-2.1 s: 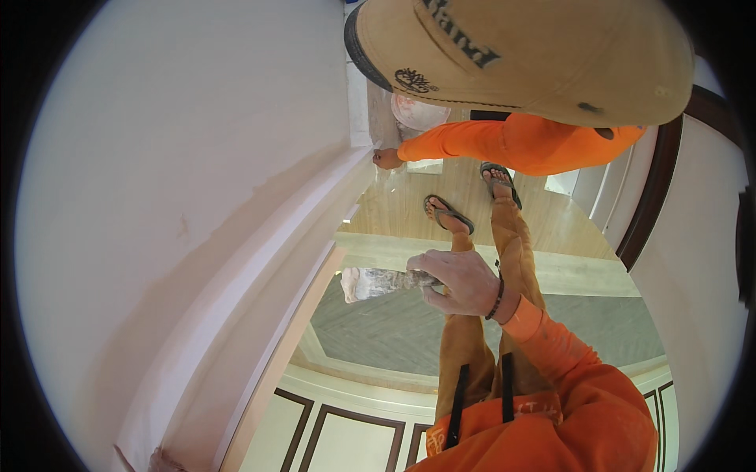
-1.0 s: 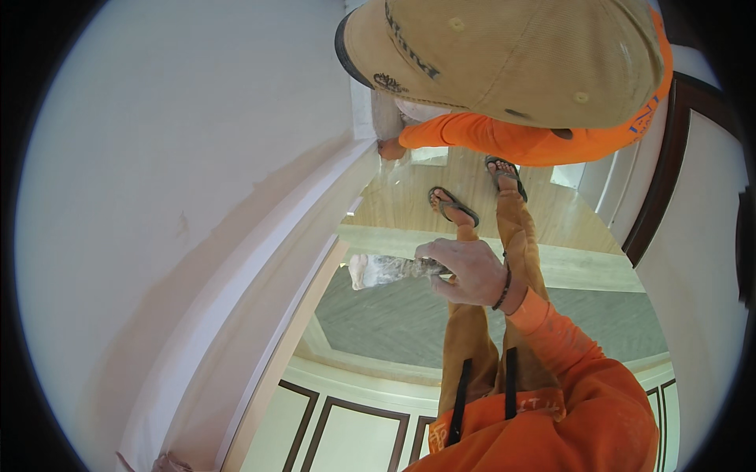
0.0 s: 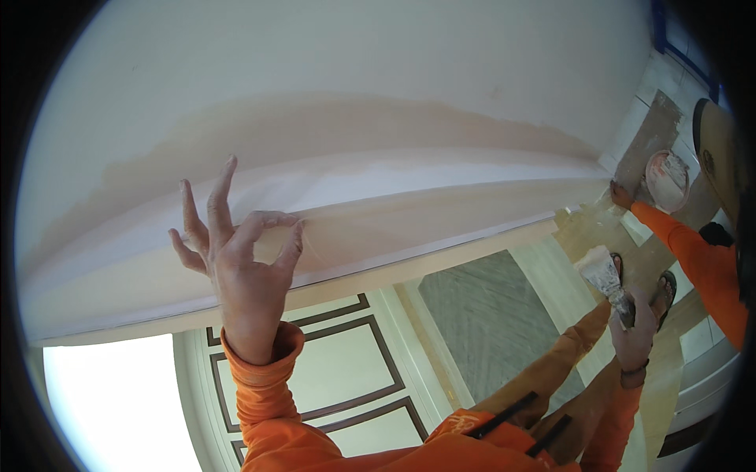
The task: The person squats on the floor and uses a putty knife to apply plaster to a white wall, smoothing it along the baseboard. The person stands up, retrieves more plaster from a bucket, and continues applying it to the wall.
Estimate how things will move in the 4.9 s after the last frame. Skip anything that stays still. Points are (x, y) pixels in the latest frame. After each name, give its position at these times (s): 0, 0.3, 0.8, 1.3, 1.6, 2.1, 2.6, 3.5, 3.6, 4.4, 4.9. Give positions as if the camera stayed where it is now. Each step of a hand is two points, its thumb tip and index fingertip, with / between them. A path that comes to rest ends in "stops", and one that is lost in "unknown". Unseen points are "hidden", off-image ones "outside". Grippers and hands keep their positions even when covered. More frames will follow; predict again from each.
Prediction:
plaster-covered putty knife: (613, 289) (603, 292) (596, 290) (597, 286) (588, 269) (514, 292) (403, 323) (432, 309) (431, 312) (427, 318) (447, 304)
left hand: (291, 224)/(285, 230) (285, 227)/(281, 229) (279, 230)/(272, 230) (266, 233)/(256, 227) (267, 241)/(261, 236) (293, 263)/(217, 221) (312, 294)/(223, 258) (304, 299)/(220, 269) (303, 299)/(219, 269) (307, 292)/(213, 262) (302, 288)/(205, 256)
right hand: (619, 312)/(628, 288) (606, 318)/(617, 291) (601, 320)/(611, 296) (598, 314)/(607, 288) (588, 295)/(592, 273) (521, 333)/(523, 296) (415, 361)/(413, 336) (443, 342)/(439, 323) (430, 354)/(436, 331) (421, 361)/(428, 335) (436, 348)/(446, 321)

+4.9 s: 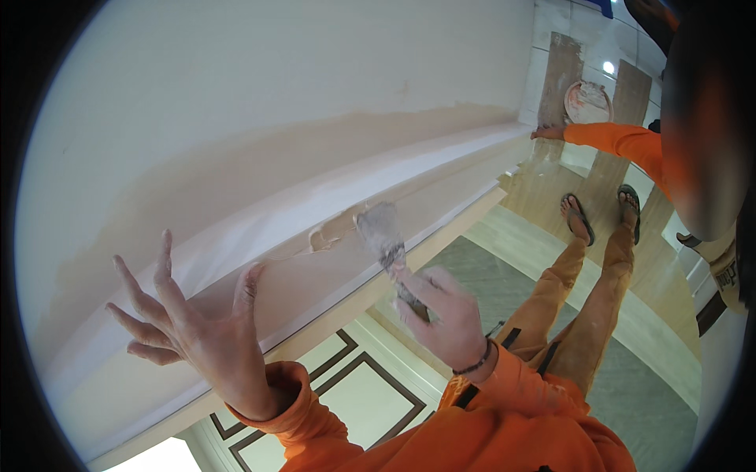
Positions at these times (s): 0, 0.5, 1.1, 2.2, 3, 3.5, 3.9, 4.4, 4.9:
plaster-covered putty knife: (391, 254) (406, 237) (417, 239) (470, 229) (459, 233) (446, 236) (441, 237) (440, 236) (449, 231)
left hand: (252, 265)/(165, 238) (243, 267)/(163, 239) (226, 277)/(177, 252) (216, 330)/(192, 325) (203, 329)/(186, 329) (218, 323)/(201, 323) (201, 334)/(182, 329) (214, 328)/(178, 312) (205, 330)/(190, 325)
right hand: (400, 304)/(396, 269) (415, 279)/(412, 249) (424, 277)/(423, 249) (473, 264)/(477, 241) (465, 268)/(468, 244) (455, 271)/(455, 247) (451, 269)/(448, 248) (448, 269)/(445, 251) (455, 266)/(454, 247)

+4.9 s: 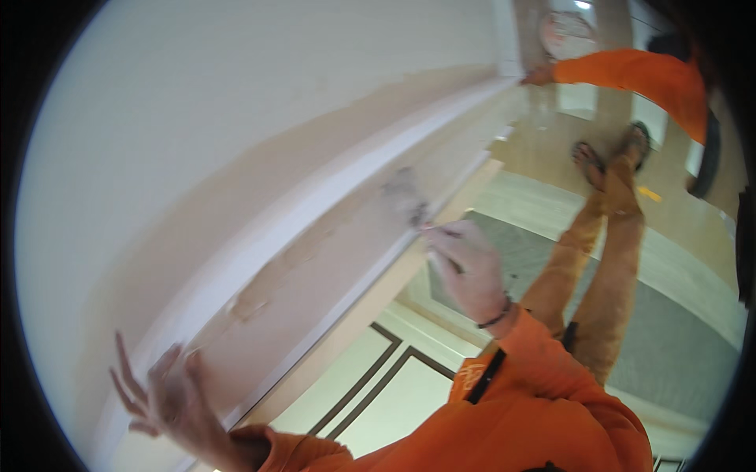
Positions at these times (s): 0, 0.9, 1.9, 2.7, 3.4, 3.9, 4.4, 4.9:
plaster-covered putty knife: (417, 216) (428, 197) (460, 170) (462, 149) (471, 141) (481, 149) (499, 141) (453, 189)
left hand: (183, 365)/(172, 362) (175, 363)/(161, 363) (190, 358)/(146, 346) (190, 359)/(155, 354) (194, 359)/(134, 344) (192, 366)/(161, 358) (194, 368)/(160, 357) (201, 362)/(148, 349)
right hand: (435, 255)/(426, 234) (444, 235)/(435, 217) (466, 201)/(460, 188) (474, 181)/(468, 167) (480, 166)/(477, 154) (488, 171)/(484, 159) (501, 143)/(494, 140) (470, 198)/(460, 180)

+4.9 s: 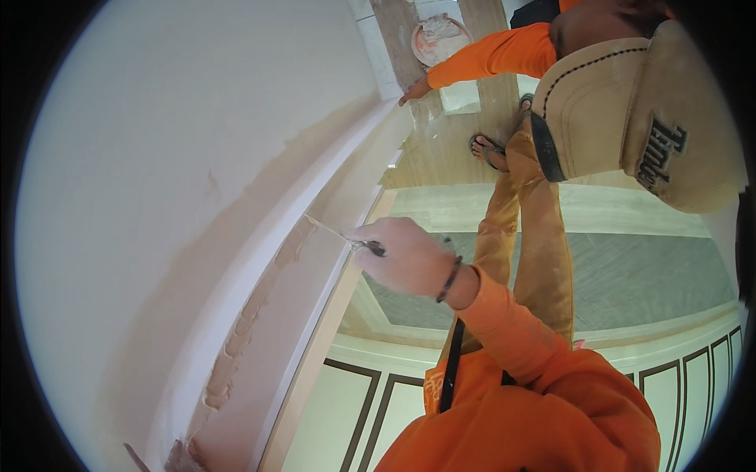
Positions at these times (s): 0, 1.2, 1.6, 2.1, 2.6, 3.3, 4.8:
plaster-covered putty knife: (346, 238) (394, 166) (371, 201) (384, 159) (396, 159) (368, 233) (224, 456)
left hand: (195, 442)/(150, 442) (183, 448)/(146, 449) (183, 443)/(162, 444) (189, 435)/(174, 441) (189, 443)/(167, 442) (181, 444)/(163, 442) (177, 407)/(176, 406)
right hand: (363, 243)/(351, 227) (394, 172)/(385, 160) (376, 215)/(364, 196) (395, 177)/(385, 158) (399, 167)/(390, 154) (369, 242)/(354, 217) outside/(219, 430)

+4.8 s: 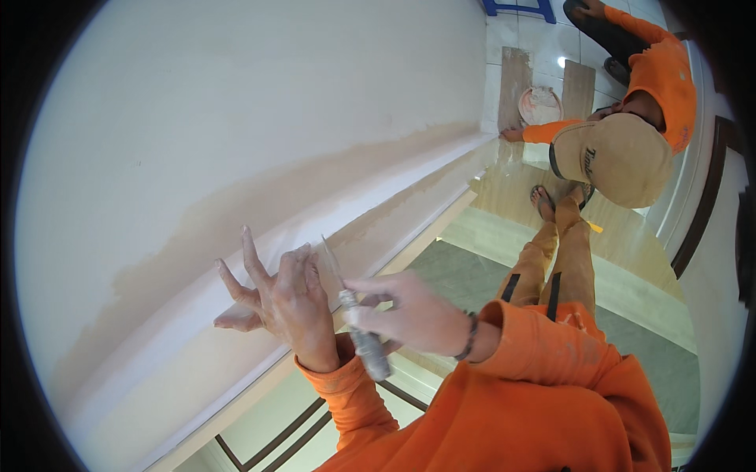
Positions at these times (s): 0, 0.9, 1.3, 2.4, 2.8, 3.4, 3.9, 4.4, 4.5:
plaster-covered putty knife: (350, 304) (408, 269) (420, 236) (367, 252) (360, 238) (358, 238) (390, 234) (397, 256) (376, 270)
left hand: (303, 258)/(305, 256) (304, 252)/(306, 247) (306, 254)/(311, 253) (302, 253)/(281, 248) (306, 255)/(283, 250) unknown
right hand: (350, 312)/(345, 286) (410, 275)/(401, 256) (418, 233)/(411, 226) (402, 276)/(379, 257) (400, 239)/(368, 230) (400, 241)/(369, 230) (424, 242)/(399, 228) (397, 263)/(393, 235) (373, 272)/(375, 245)

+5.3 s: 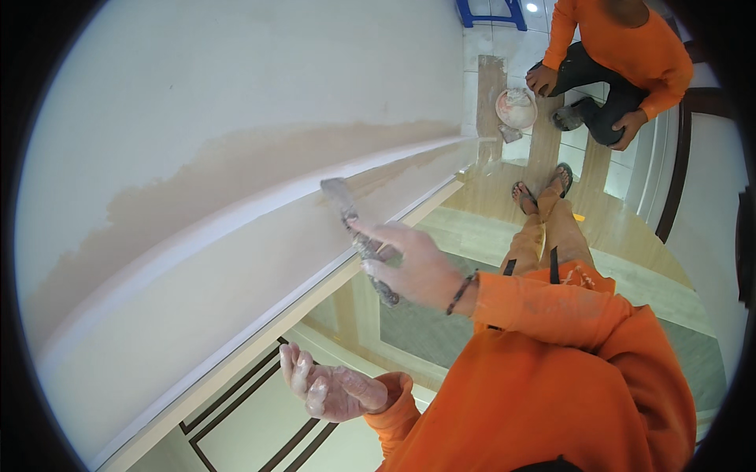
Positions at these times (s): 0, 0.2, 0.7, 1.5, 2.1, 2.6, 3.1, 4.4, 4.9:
plaster-covered putty knife: (356, 232) (359, 247) (370, 224) (343, 280) (440, 182) (377, 173) (370, 139) (328, 158) (361, 158)
left hand: (336, 373)/(314, 376) (333, 371)/(312, 374) (434, 314)/(428, 304) (459, 300)/(457, 292) (556, 256)/(554, 245) (561, 228)/(553, 220) (404, 177)/(380, 206) (390, 175)/(372, 201) (391, 176)/(372, 202)
right hand: (369, 267)/(354, 222) (379, 282)/(357, 245) (366, 220)/(354, 205) (346, 285)/(335, 244) (468, 211)/(442, 180) (413, 178)/(377, 172) (404, 138)/(373, 133) (368, 147)/(332, 142) (396, 151)/(365, 146)

